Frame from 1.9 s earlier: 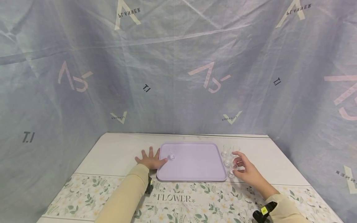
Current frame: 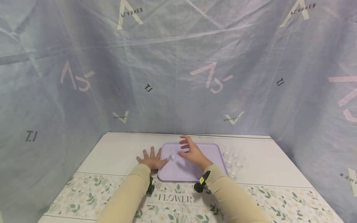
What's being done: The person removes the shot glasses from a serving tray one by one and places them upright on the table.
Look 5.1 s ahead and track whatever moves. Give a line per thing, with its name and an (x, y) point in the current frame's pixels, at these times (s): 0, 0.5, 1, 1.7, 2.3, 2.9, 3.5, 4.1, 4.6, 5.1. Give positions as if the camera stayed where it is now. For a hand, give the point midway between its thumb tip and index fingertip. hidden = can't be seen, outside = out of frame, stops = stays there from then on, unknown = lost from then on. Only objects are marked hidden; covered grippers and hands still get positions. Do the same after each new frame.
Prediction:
clear shot glass: (172, 154) (172, 154) (174, 153) (188, 153) (204, 151) (218, 154) (233, 156) (247, 159) (246, 164) (245, 170)
right hand: (179, 145) (173, 147) (175, 146) (187, 145) (203, 142) (217, 145) (231, 146) (246, 150) (247, 155) (246, 160)

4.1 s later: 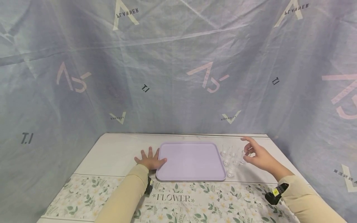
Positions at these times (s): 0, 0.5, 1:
clear shot glass: (244, 158) (243, 163) (243, 168)
right hand: (243, 148) (244, 154) (243, 159)

